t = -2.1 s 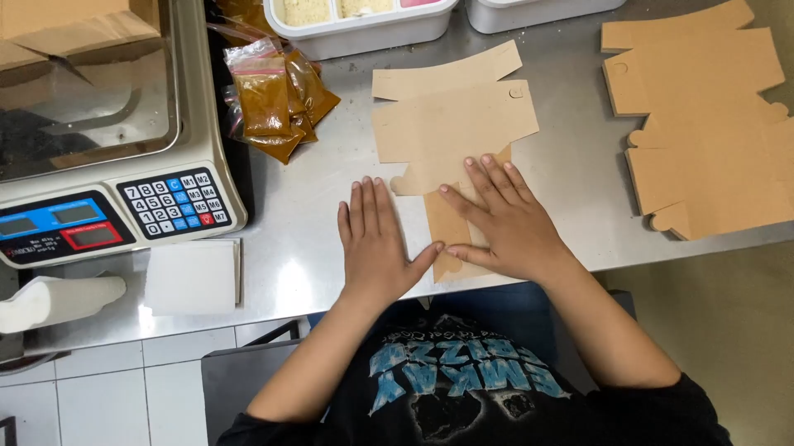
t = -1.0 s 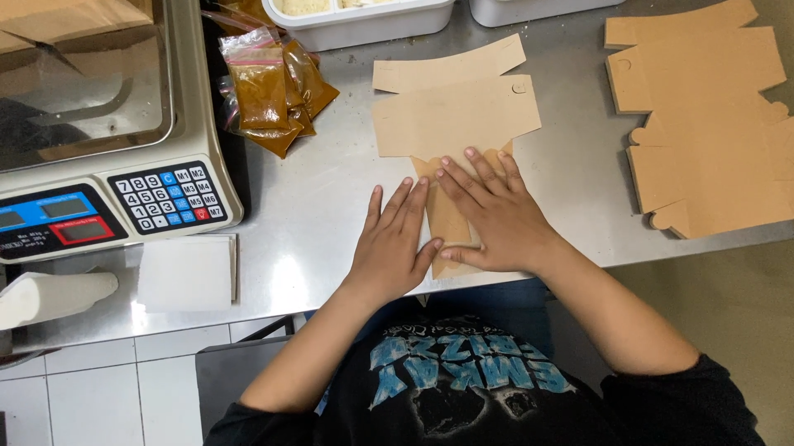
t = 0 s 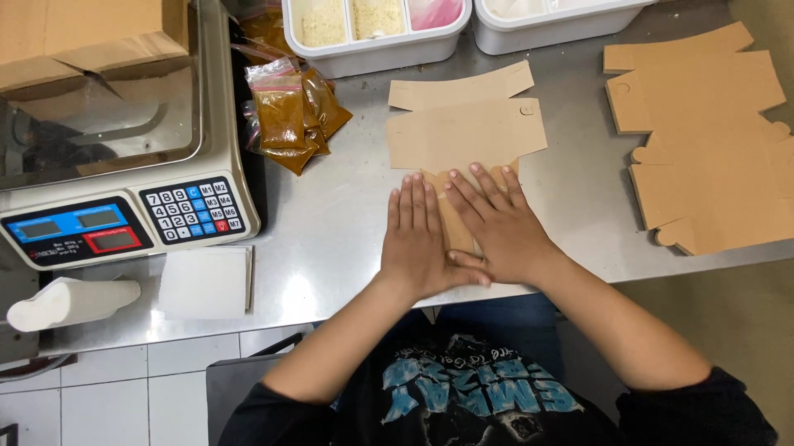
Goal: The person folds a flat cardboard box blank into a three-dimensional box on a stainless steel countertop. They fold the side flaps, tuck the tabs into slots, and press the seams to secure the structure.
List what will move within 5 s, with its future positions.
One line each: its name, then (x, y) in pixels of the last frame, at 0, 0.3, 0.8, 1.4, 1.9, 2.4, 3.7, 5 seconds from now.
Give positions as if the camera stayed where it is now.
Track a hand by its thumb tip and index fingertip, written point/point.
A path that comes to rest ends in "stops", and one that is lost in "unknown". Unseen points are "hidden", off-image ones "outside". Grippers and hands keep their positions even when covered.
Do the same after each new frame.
left hand: (495, 287)/(429, 191) (495, 389)/(446, 263) (489, 257)/(430, 172) (491, 345)/(447, 238) (497, 293)/(435, 208) (491, 301)/(436, 209) (481, 299)/(438, 212) (434, 292)/(441, 267)

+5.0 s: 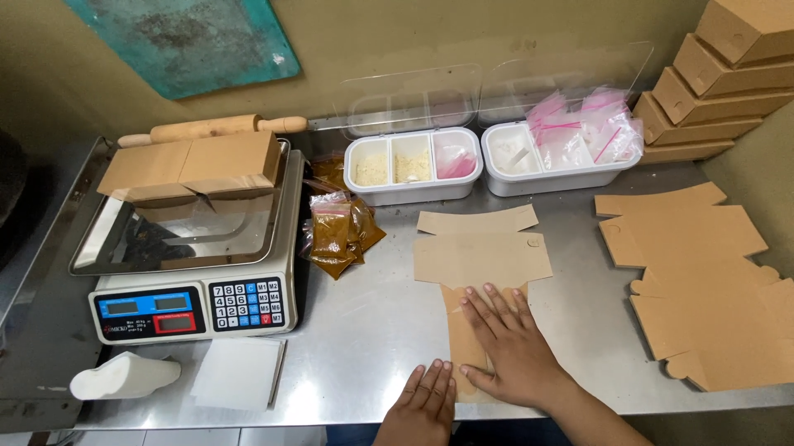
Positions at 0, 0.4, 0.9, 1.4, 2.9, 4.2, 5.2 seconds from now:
left hand: (448, 406)/(456, 380) (497, 348)/(446, 286) (445, 414)/(455, 387) (497, 352)/(450, 288) (501, 407)/(450, 329) (401, 330)/(329, 279) (406, 334)/(420, 297)
right hand: (459, 367)/(462, 301) (462, 367)/(460, 302) (461, 366)/(464, 300) (463, 366)/(462, 303) (467, 373)/(465, 307) (739, 362)/(701, 286) (500, 338)/(496, 329)

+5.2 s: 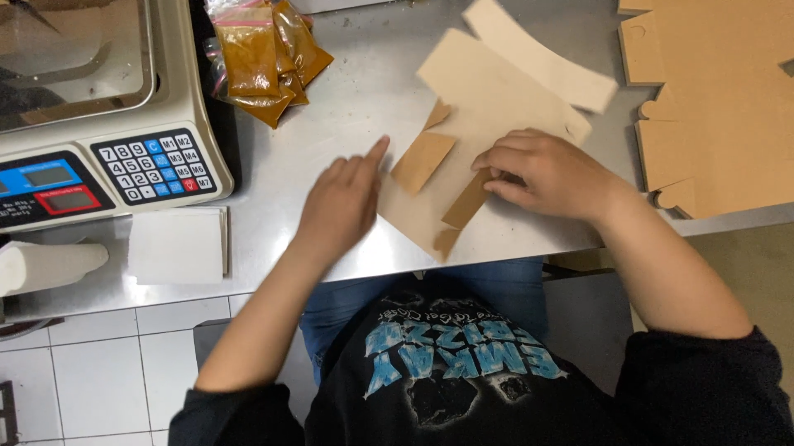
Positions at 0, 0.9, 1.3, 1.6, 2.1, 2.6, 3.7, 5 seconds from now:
brown cardboard box blank: (486, 130) (506, 138) (515, 135) (521, 129) (517, 125) (524, 122) (525, 118) (524, 132)
left hand: (371, 187)/(384, 141) (384, 171)/(384, 165) (416, 164)/(414, 164) (419, 162)/(414, 165) (416, 161)/(407, 167) (424, 157)/(413, 148) (424, 162)/(414, 133) (408, 195)/(416, 178)
right hand: (483, 183)/(478, 173) (449, 148)/(447, 144) (453, 146)/(447, 147) (452, 148)/(443, 150) (452, 147)/(443, 151) (446, 139)/(435, 141) (440, 150)/(424, 152) (500, 260)/(500, 221)

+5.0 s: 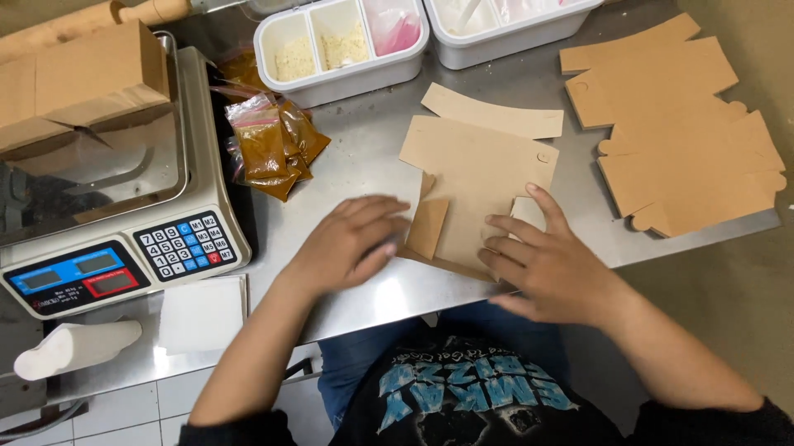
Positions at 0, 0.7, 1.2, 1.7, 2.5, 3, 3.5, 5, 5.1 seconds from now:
brown cardboard box blank: (475, 186) (467, 181) (442, 201) (405, 195) (407, 155) (416, 147) (416, 141) stops
left hand: (397, 246)/(405, 231) (420, 227)/(441, 224) (463, 262)/(462, 261) (451, 218)/(450, 203) (455, 164)/(461, 161) (487, 149)/(480, 156) (479, 144)/(481, 152) stops
right hand: (491, 295)/(484, 260) (516, 263)/(511, 263) (541, 197)/(539, 197) (497, 145)/(492, 145) (502, 162)/(501, 161) (506, 157)/(505, 156) (509, 152)/(507, 152) (505, 151)/(508, 148) (504, 151)/(507, 141)

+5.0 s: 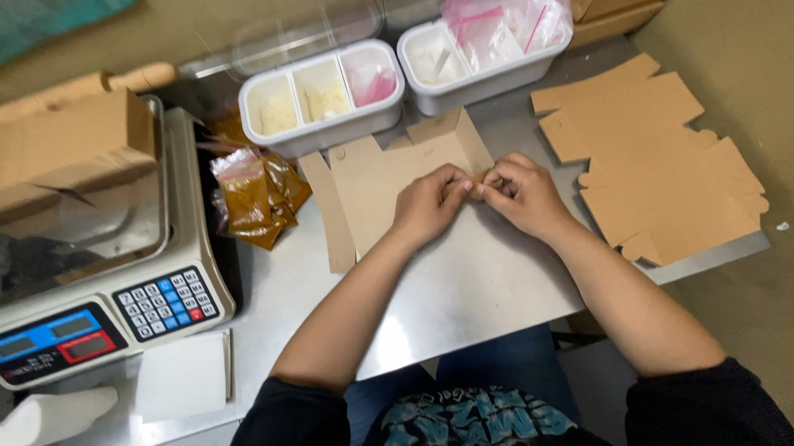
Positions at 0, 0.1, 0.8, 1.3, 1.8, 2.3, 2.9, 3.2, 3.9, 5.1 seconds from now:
brown cardboard box blank: (397, 183) (393, 184) (395, 185) (397, 186) (397, 189) (410, 197) (441, 200) (428, 216) (442, 194) (443, 186)
left hand: (466, 185)/(466, 187) (465, 187)/(465, 188) (469, 191)/(471, 189) (474, 195)/(475, 194) (478, 199)/(478, 202) (482, 218)/(486, 220) (467, 279)/(474, 273) (435, 300)/(434, 299) (353, 226)/(360, 224) (411, 237)/(407, 238)
right hand: (487, 188)/(489, 185) (486, 189)/(488, 179) (493, 187)/(497, 177) (482, 196)/(484, 177) (480, 202)/(483, 188) (486, 234)/(490, 184) (516, 180)/(511, 163) (519, 198)/(484, 187) (467, 244)/(464, 247) (448, 229)/(454, 219)

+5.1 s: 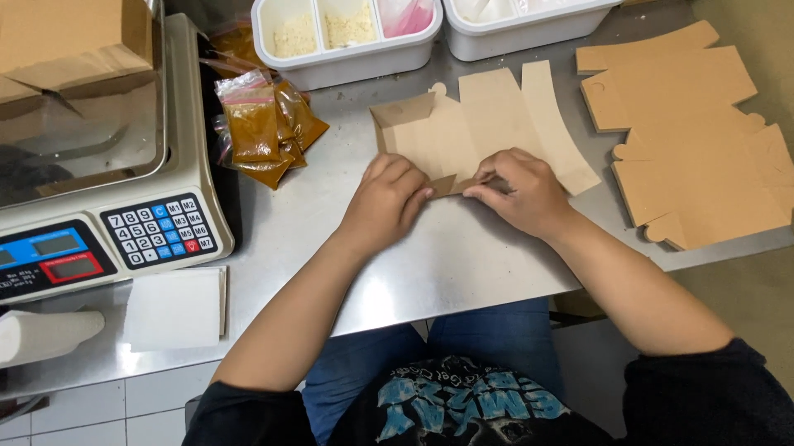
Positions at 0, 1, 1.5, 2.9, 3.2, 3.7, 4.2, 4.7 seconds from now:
brown cardboard box blank: (471, 139) (470, 138) (472, 134) (465, 139) (461, 146) (460, 152) (460, 155) (444, 144)
left hand: (428, 191)/(424, 192) (445, 186)/(439, 189) (449, 192)/(447, 191) (453, 203)/(450, 196) (455, 200)/(449, 199) (389, 157)/(404, 138) (383, 189)/(422, 166) (433, 207)/(414, 195)
right hand: (470, 187)/(479, 177) (449, 184)/(455, 191) (457, 179)/(465, 188) (465, 199)/(462, 181) (463, 194)/(466, 196) (486, 189)/(484, 204) (498, 214)/(492, 193) (489, 182)/(499, 181)

